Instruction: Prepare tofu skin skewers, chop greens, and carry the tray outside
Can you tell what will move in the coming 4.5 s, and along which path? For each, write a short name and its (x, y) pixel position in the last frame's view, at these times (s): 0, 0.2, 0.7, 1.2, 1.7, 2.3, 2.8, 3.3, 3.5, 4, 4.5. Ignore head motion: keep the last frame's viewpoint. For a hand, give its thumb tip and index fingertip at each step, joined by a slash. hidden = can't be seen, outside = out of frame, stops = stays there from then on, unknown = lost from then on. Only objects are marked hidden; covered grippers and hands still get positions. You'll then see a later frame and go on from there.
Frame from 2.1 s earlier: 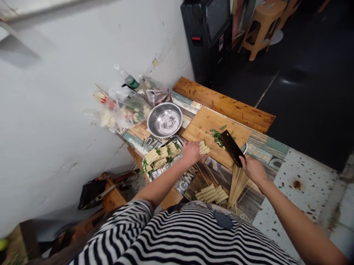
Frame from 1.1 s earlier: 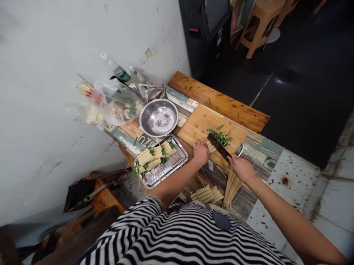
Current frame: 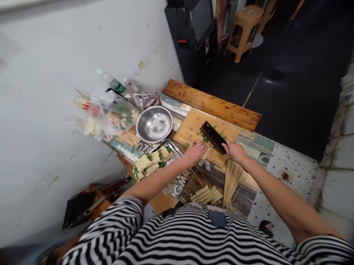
dark cleaver: (214, 138) (221, 137) (214, 146) (211, 148) (207, 147) (225, 136) (231, 146) (220, 148) (221, 149) (213, 148) (218, 142)
bunch of tofu skin skewers: (204, 151) (204, 155) (206, 155) (207, 155) (207, 155) (206, 155) (214, 194) stops
bunch of tofu skin skewers: (143, 163) (143, 163) (143, 163) (143, 163) (143, 163) (143, 163) (143, 163) (139, 165) (138, 166) (147, 159) (204, 148)
left hand: (203, 155)/(209, 149) (202, 159)/(213, 159) (204, 159)/(206, 152) (208, 163)/(207, 156) (208, 163)/(207, 156) (202, 159)/(211, 150) (205, 196)/(212, 195) (157, 160)/(154, 145) (146, 168)/(143, 151) (152, 165)/(148, 153) (206, 154)/(200, 146)
right hand: (223, 145)/(226, 146) (229, 145)/(231, 148) (225, 156)/(229, 157) (224, 157)/(228, 157) (219, 155)/(222, 155) (234, 147)/(238, 150) (237, 157)/(241, 162) (229, 159)/(233, 161) (228, 159)/(232, 162) (222, 155)/(226, 156) (227, 152)/(230, 153)

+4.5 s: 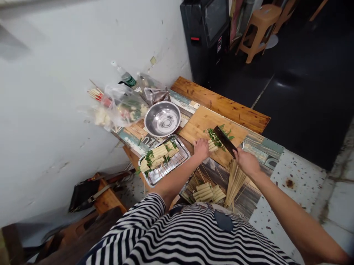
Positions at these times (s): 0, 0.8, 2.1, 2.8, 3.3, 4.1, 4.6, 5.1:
dark cleaver: (226, 141) (218, 146) (239, 142) (221, 150) (217, 147) (232, 145) (227, 149) (220, 142)
bunch of tofu skin skewers: (211, 146) (209, 146) (213, 155) (214, 155) (214, 155) (223, 188) (220, 187) (220, 187)
bunch of tofu skin skewers: (158, 162) (158, 162) (158, 162) (158, 162) (158, 162) (158, 162) (158, 160) (159, 151)
left hand: (212, 152)/(206, 144) (212, 150)/(207, 145) (209, 161)/(217, 168) (215, 163)/(213, 154) (214, 163)/(213, 155) (223, 198)/(227, 184) (163, 155)/(161, 143) (162, 155)/(159, 151)
right hand: (234, 151)/(237, 153) (225, 154)/(229, 156) (247, 154)/(249, 158) (233, 161)/(235, 161) (229, 156)/(232, 155) (240, 157)/(244, 159) (233, 160)/(237, 162) (228, 149)/(231, 150)

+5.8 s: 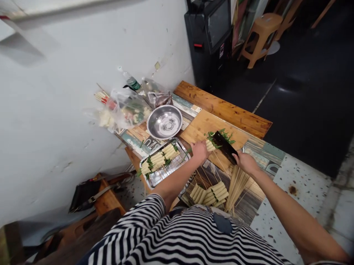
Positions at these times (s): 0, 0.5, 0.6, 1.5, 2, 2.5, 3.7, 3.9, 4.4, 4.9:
dark cleaver: (226, 147) (219, 149) (219, 149) (219, 149) (214, 142) (232, 136) (220, 152) (219, 152) (217, 148) (222, 139)
bunch of tofu skin skewers: (209, 146) (209, 148) (209, 148) (210, 148) (210, 148) (201, 137) (212, 155) (212, 155) (211, 154) (211, 188)
left hand: (211, 152)/(204, 146) (211, 152)/(205, 145) (212, 152)/(206, 145) (211, 152)/(206, 148) (213, 152)/(206, 147) (203, 144)/(203, 135) (212, 163)/(210, 155) (212, 163)/(210, 155) (212, 162)/(211, 153) (212, 198)/(215, 183)
right hand: (233, 155)/(236, 157) (227, 159)/(231, 160) (227, 158)/(231, 160) (228, 159)/(232, 160) (222, 151)/(225, 153) (240, 146)/(240, 149) (230, 163)/(233, 163) (230, 161)/(234, 162) (226, 157)/(230, 158) (228, 148)/(231, 148)

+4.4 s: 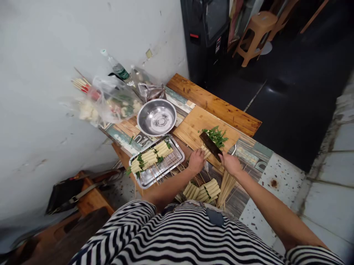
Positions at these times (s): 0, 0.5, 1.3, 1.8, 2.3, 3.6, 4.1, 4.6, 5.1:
dark cleaver: (211, 146) (216, 136) (216, 137) (210, 140) (221, 131) (209, 143) (209, 140) (211, 143) (210, 143)
bunch of tofu skin skewers: (205, 152) (204, 185) (206, 191) stops
left hand: (205, 159)/(205, 150) (205, 194)/(208, 180) (209, 189)/(208, 180) (212, 147)/(210, 145) (207, 140)/(209, 140) (196, 135)/(194, 128) (197, 140)/(197, 132) (167, 151)/(164, 139) (172, 152)/(169, 141)
right hand: (219, 155)/(223, 156) (222, 145)/(225, 145) (223, 147)/(226, 147) (219, 149)/(221, 149) (226, 143)/(229, 145) (216, 153)/(217, 154) (214, 147)/(216, 148) (216, 152)/(219, 154) (216, 151)/(218, 153)

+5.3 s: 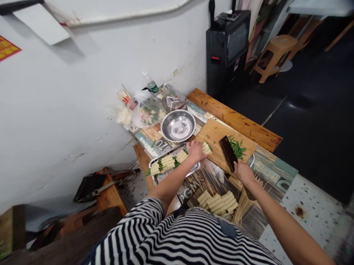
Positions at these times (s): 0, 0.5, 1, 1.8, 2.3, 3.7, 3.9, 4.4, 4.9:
dark cleaver: (228, 153) (225, 150) (223, 151) (226, 147) (244, 150) (224, 152) (224, 152) (224, 151) (237, 155)
bunch of tofu skin skewers: (204, 149) (215, 151) (215, 150) (217, 152) (221, 154) (217, 156) (217, 156) (218, 157) (241, 201)
left hand: (208, 156)/(203, 147) (218, 155)/(213, 150) (218, 154)/(213, 150) (220, 158)/(215, 150) (219, 157)/(225, 164) (219, 161)/(215, 152) (219, 161)/(216, 152) (218, 162)/(216, 150) (245, 211)/(246, 193)
right hand: (234, 162)/(236, 165) (231, 160)/(234, 162) (230, 161)/(233, 163) (232, 155)/(234, 157) (249, 160)/(249, 163) (234, 161)/(237, 162) (235, 161)/(238, 162) (232, 158)/(234, 159) (246, 167)/(249, 168)

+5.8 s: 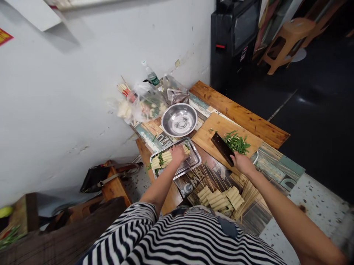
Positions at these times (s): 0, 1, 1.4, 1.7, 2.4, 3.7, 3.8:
dark cleaver: (223, 149) (227, 148) (224, 146) (228, 145) (238, 144) (225, 147) (224, 147)
bunch of tofu skin skewers: (183, 151) (218, 148) (218, 147) (219, 147) (221, 153) stops
left hand: (186, 156)/(182, 150) (220, 150)/(215, 149) (221, 150)/(216, 150) (222, 152)/(216, 148) (219, 159)/(224, 162) (221, 159)/(217, 150) (221, 159)/(218, 151)

